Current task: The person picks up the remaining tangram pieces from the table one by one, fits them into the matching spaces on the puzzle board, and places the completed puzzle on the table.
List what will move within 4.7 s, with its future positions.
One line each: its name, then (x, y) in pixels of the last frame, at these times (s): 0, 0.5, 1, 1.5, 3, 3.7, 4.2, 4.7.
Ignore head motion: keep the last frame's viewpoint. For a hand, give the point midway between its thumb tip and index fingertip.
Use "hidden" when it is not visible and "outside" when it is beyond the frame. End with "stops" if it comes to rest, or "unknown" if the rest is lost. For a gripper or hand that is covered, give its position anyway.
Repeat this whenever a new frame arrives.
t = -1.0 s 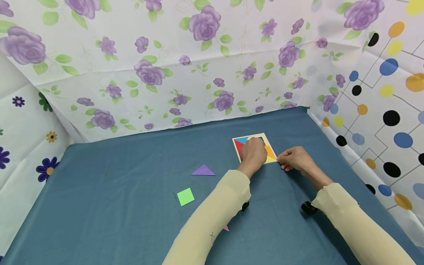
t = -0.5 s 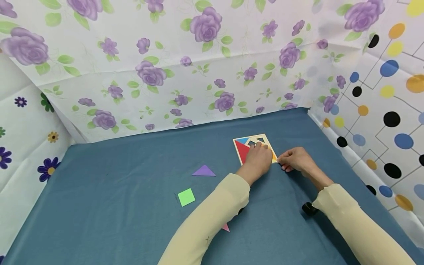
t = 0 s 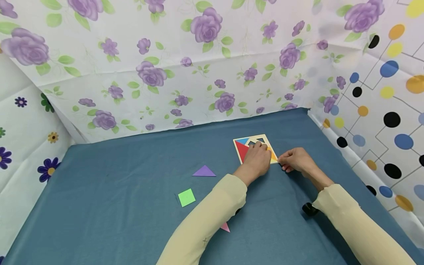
yellow triangle tangram piece: (270, 160) (271, 160) (269, 160) (265, 159) (258, 159) stops
left hand: (264, 157) (263, 157) (262, 158) (258, 150) (230, 156) (210, 166) (198, 173) (187, 184)

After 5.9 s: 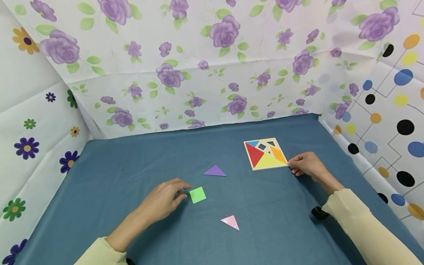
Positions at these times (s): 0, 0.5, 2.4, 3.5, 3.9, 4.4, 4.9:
green square tangram piece: (197, 195) (197, 195) (198, 194) (201, 192) (208, 187) (218, 182) (232, 171)
left hand: (188, 191) (189, 191) (196, 194) (199, 188) (205, 183) (214, 178) (228, 166)

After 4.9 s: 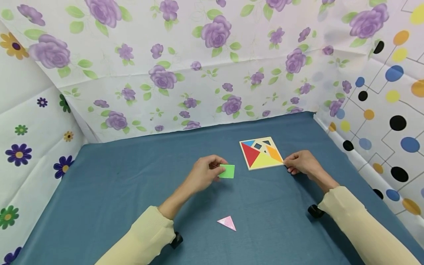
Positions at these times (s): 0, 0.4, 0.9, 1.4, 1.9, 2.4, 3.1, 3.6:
green square tangram piece: (227, 172) (234, 161) (241, 151) (250, 145) (255, 142) (259, 142) stops
left hand: (223, 166) (232, 156) (237, 147) (244, 142) (249, 138) (252, 137) stops

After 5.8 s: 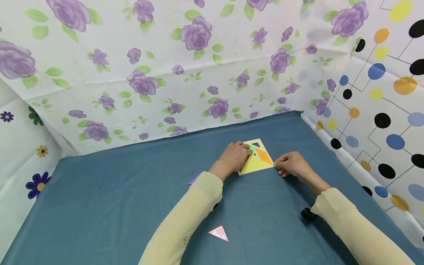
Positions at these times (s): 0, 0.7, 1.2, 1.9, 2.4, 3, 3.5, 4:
left hand: (246, 154) (244, 155) (243, 155) (244, 154) (242, 154) (238, 151) (229, 147) (219, 149)

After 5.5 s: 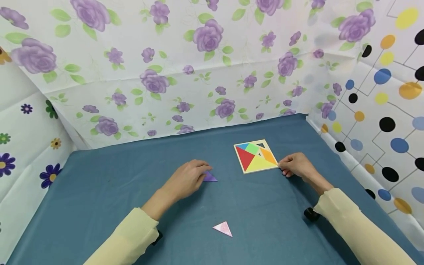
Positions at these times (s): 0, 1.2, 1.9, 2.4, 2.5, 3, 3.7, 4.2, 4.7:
left hand: (207, 171) (221, 213) (226, 225) stops

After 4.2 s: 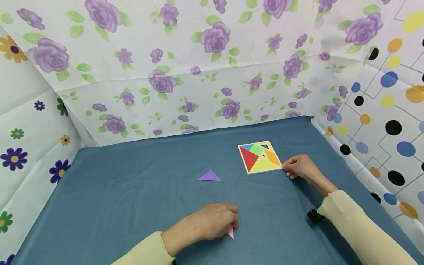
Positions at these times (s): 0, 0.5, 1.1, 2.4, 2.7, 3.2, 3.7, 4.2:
pink triangle tangram piece: (231, 231) (231, 231) (233, 229) (244, 192) (248, 182) (255, 169) (258, 161) (260, 157)
left hand: (229, 225) (229, 225) (231, 228) (243, 189) (247, 178) (253, 165) (254, 158) (254, 153)

